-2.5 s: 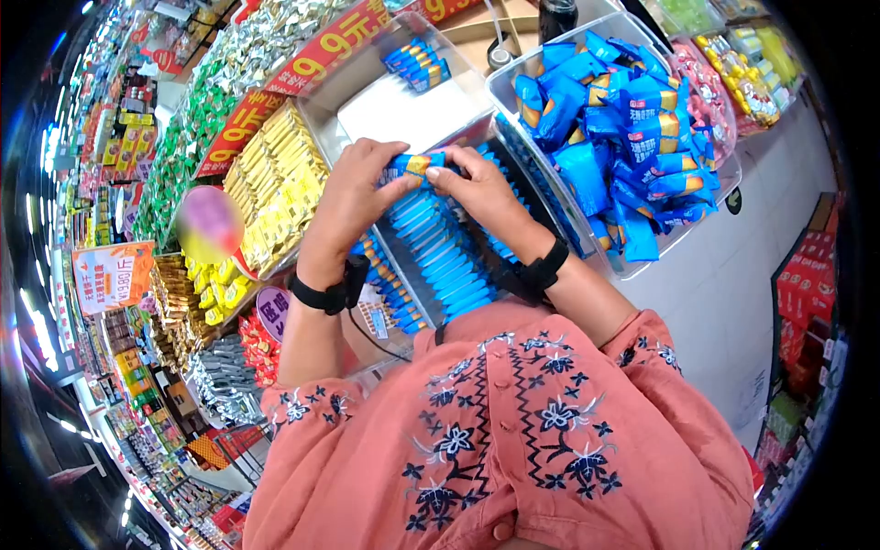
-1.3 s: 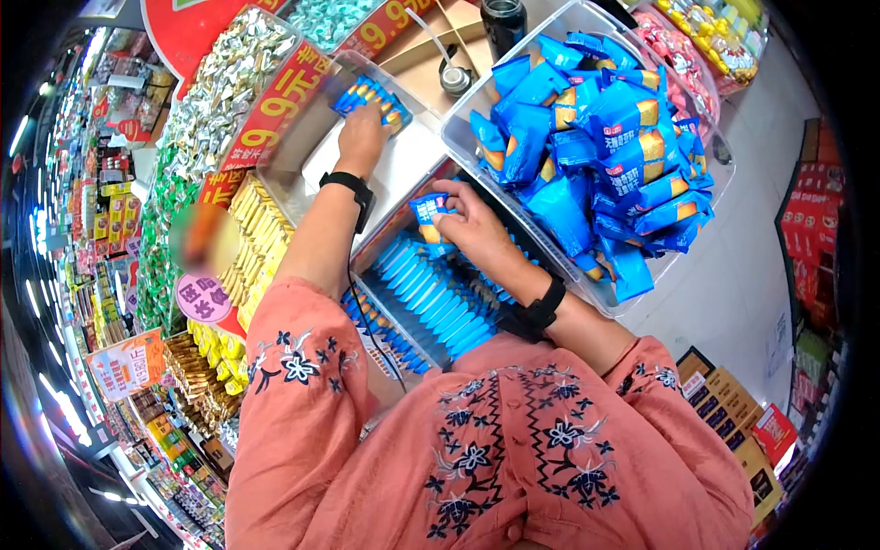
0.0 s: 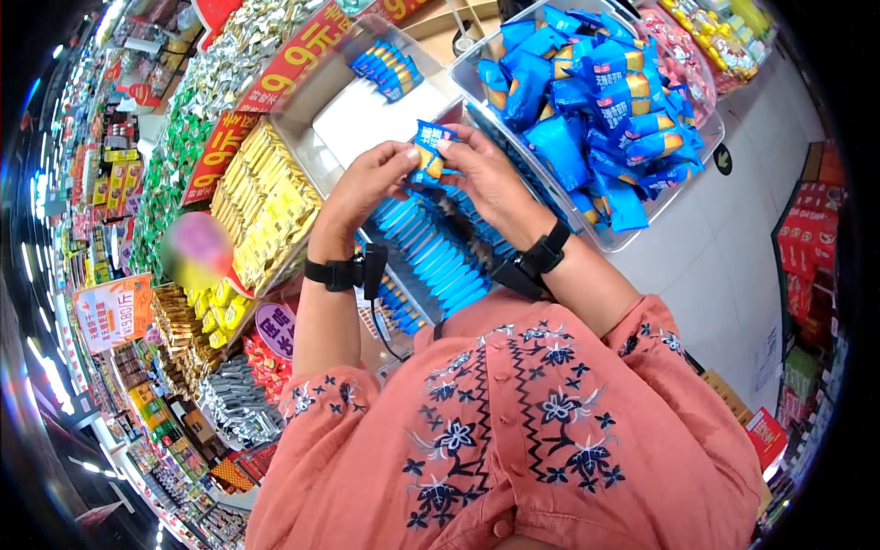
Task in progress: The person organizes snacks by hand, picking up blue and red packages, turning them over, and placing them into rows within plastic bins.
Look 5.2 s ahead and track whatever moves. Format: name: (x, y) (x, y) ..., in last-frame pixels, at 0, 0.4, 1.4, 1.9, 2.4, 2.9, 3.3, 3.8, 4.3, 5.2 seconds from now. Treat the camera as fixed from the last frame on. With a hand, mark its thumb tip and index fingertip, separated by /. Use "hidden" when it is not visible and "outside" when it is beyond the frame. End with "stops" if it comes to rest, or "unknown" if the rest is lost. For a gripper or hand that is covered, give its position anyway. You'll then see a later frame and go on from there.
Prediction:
blue cracker packet: (430, 154) (431, 152) (394, 88) (398, 81) hidden hidden hidden hidden hidden hidden
blue cracker packet: hidden hidden hidden hidden hidden hidden hidden hidden (678, 166) (534, 176)
left hand: (414, 150)/(420, 160) (418, 141)/(426, 152) (401, 85)/(389, 82) (407, 75)/(398, 69) (402, 85)/(399, 80) (408, 41)/(398, 42) (607, 115)/(594, 78) (660, 174)/(675, 148) (640, 183)/(656, 161) (483, 163)/(498, 155)
right hand: (444, 141)/(441, 132) (452, 135)/(448, 135) (451, 146)/(445, 141) (453, 152)/(448, 148) (452, 157)/(445, 155) (418, 213)/(416, 212) (506, 267)/(499, 267) (650, 244)/(631, 239) (690, 179)/(696, 153) (594, 140)/(582, 141)

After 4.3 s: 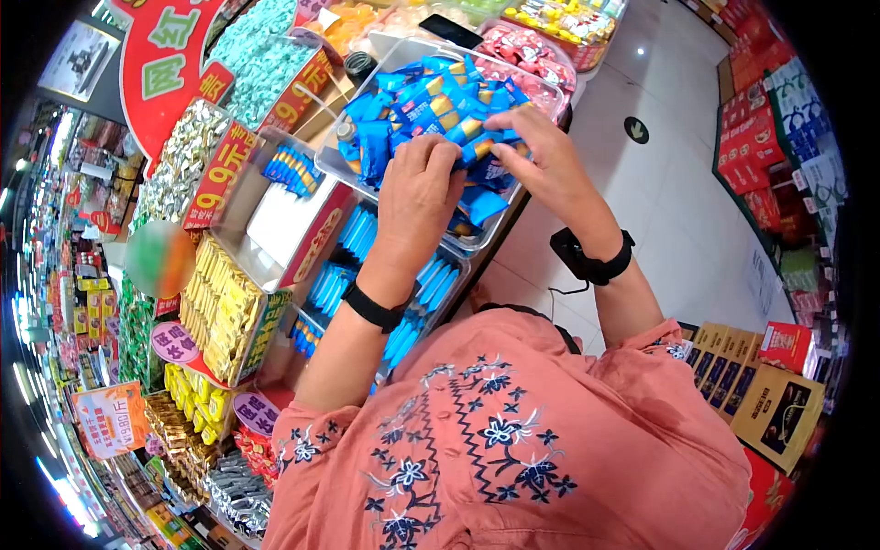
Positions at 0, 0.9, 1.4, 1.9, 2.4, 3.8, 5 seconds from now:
blue cracker packet: (474, 146) (349, 206) (283, 239) (253, 189) (263, 189) (271, 204) (271, 204)
left hand: (459, 178)/(457, 154) (311, 215)/(328, 207) (276, 251)/(280, 241) (254, 196)/(248, 194) (259, 195)/(253, 194) (262, 206)/(265, 203) (416, 154)/(418, 150)
right hand: (500, 150)/(495, 126) (364, 166)/(370, 171) (281, 213)/(288, 212) (283, 198)/(286, 189) (281, 201)/(281, 192) (302, 231)/(301, 230) (501, 121)/(491, 104)

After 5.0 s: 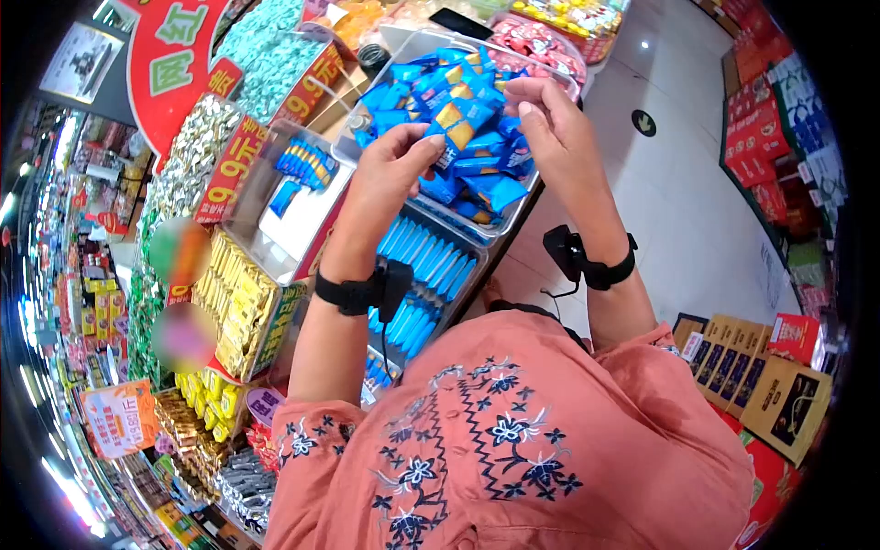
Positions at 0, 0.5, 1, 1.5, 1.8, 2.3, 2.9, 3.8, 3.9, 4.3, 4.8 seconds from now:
blue cracker packet: (455, 126) (353, 198) (321, 243) (314, 254) (290, 240) (249, 207) (259, 205) (258, 205) (259, 205) stops
left hand: (440, 138)/(440, 135) (326, 204)/(341, 199) (298, 252)/(318, 245) (303, 261)/(320, 259) (283, 246)/(289, 237) (249, 208)/(242, 204) (255, 211)/(248, 204) (250, 209)/(251, 209) stops
right hand: (524, 106)/(512, 90) (377, 171)/(372, 162) (328, 218)/(328, 211) (312, 235)/(311, 229) (292, 222)/(291, 217) (263, 197)/(266, 197) (280, 190)/(283, 193) (265, 182)/(264, 185) stops

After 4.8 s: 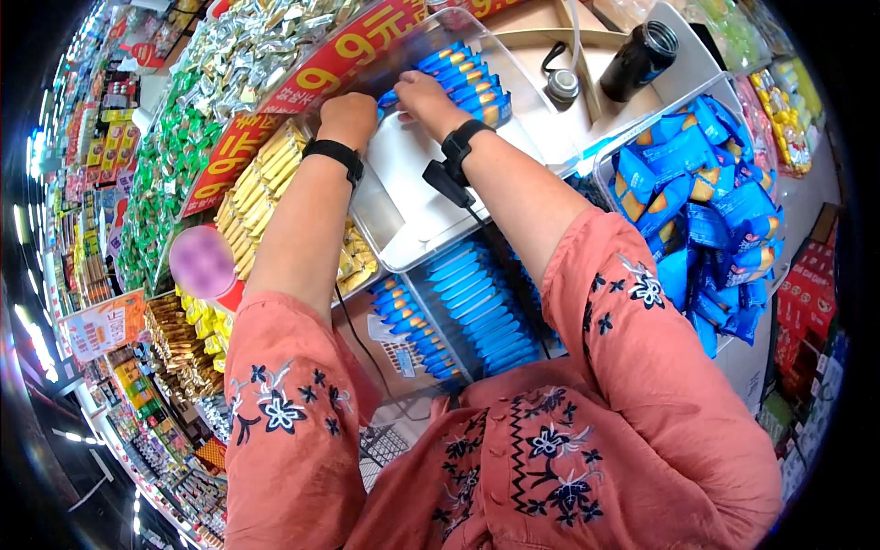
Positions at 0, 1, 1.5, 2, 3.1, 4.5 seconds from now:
blue cracker packet: (389, 99) (397, 86) (398, 86) (402, 85) (406, 84) (408, 105)
blue cracker packet: (378, 115) (367, 114) (362, 114) hidden (383, 94) (371, 139)
left hand: (364, 113)/(361, 116) (391, 120)/(390, 123) (400, 126)/(395, 116) (387, 109)/(378, 105) (397, 108)/(382, 90) (494, 379)/(497, 360)
right hand: (392, 85)/(393, 80) (392, 93)/(397, 101) (390, 99)/(397, 98) (395, 96)/(408, 93) (398, 99)/(404, 97) (570, 437)/(559, 416)

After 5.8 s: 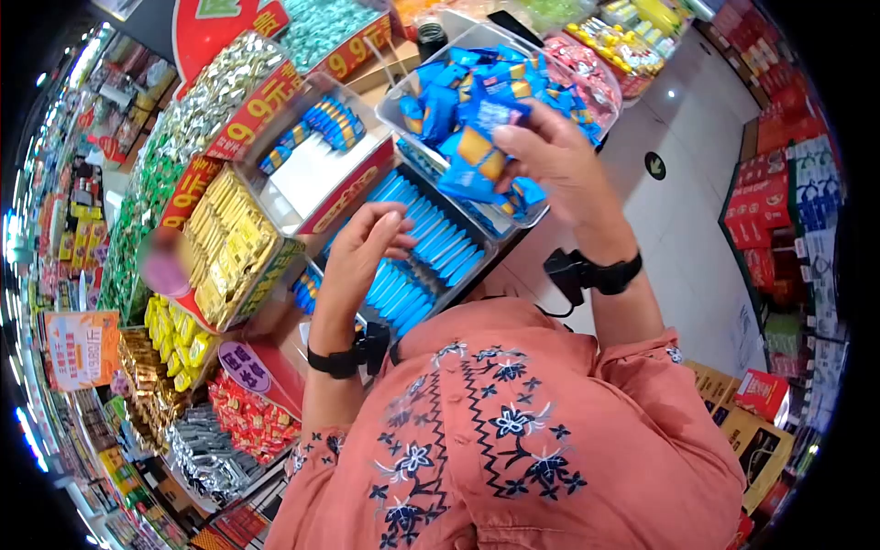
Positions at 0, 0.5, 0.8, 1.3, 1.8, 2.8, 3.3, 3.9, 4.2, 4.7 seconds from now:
blue cracker packet: (483, 147) (374, 184) (359, 185) (357, 205) (352, 213) (349, 196) (352, 180) (354, 135) (358, 137) (356, 144)
left hand: (390, 213)/(405, 210) (352, 214)/(367, 206) (341, 213)/(358, 210) (306, 207)/(317, 202) (310, 214)/(315, 213) (314, 210)/(320, 210) (346, 186)/(341, 176) (351, 136)/(347, 130) (349, 132)/(347, 129) (352, 129)/(342, 124)
right hand: (503, 127)/(493, 123) (389, 161)/(379, 163) (366, 163)/(357, 168) (350, 195)/(340, 183) (345, 201)/(336, 196) (359, 179)/(358, 177) (357, 176)/(355, 166) (376, 177)/(372, 174) (375, 179)/(371, 178) (376, 185)/(371, 184)

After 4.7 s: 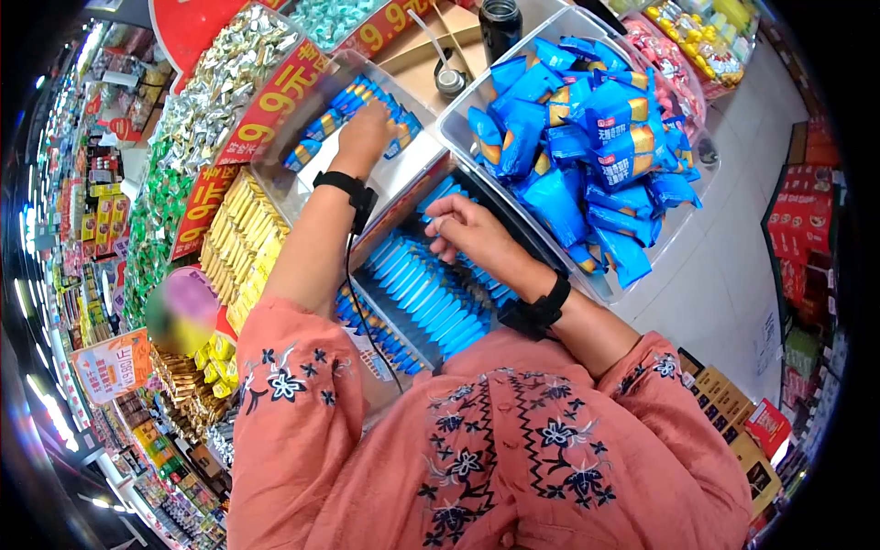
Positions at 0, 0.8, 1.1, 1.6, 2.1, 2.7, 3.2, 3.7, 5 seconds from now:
blue cracker packet: (400, 139) (413, 167) (413, 167) (413, 167) (413, 167) (413, 167) (413, 167) hidden hidden
blue cracker packet: (628, 166) (628, 166) (632, 169) (646, 177) (619, 226) (592, 224) (543, 222) (505, 216) (404, 137)
left hand: (396, 126)/(383, 118) (411, 269)/(413, 261) (434, 282)/(436, 275) (470, 280)/(469, 271) (561, 265)/(562, 227) (548, 247)/(542, 224) (495, 240)/(491, 221) (475, 254)/(463, 204) (402, 149)/(388, 139)
right hand: (436, 223)/(427, 215) (670, 191)/(680, 157) (639, 175)/(673, 130) (666, 188)/(677, 168) (675, 231)/(654, 205) (659, 225)/(637, 226) (608, 228)/(598, 223) (564, 224)/(556, 211) (518, 223)/(503, 198)

